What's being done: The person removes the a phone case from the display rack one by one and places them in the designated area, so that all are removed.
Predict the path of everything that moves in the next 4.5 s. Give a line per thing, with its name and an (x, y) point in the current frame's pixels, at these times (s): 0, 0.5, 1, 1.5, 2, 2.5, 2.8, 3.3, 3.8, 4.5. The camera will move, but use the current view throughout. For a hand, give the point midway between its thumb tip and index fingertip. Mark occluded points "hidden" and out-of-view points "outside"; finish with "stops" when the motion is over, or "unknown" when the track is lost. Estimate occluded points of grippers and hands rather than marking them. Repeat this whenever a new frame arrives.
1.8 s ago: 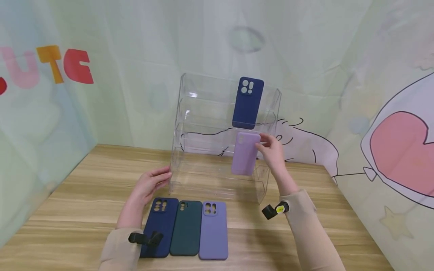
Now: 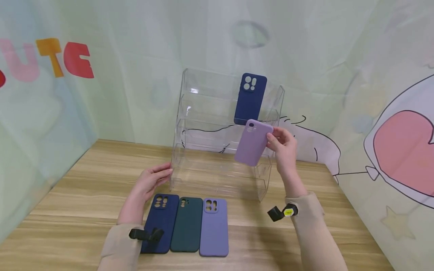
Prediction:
light pinkish-purple phone case: (254, 143) (251, 157) (246, 182) (244, 200) (242, 213) (241, 225) (242, 228) (242, 231) stops
right hand: (259, 131) (257, 142) (250, 163) (246, 180) (242, 192) (240, 203) (240, 206) (239, 209) (239, 210) (243, 208)

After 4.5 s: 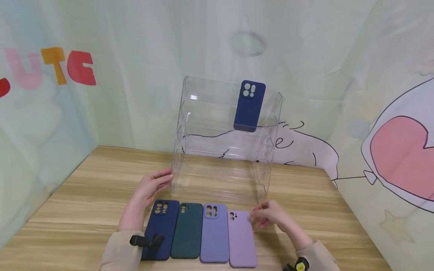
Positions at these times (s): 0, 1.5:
right hand: (243, 212) (254, 121)

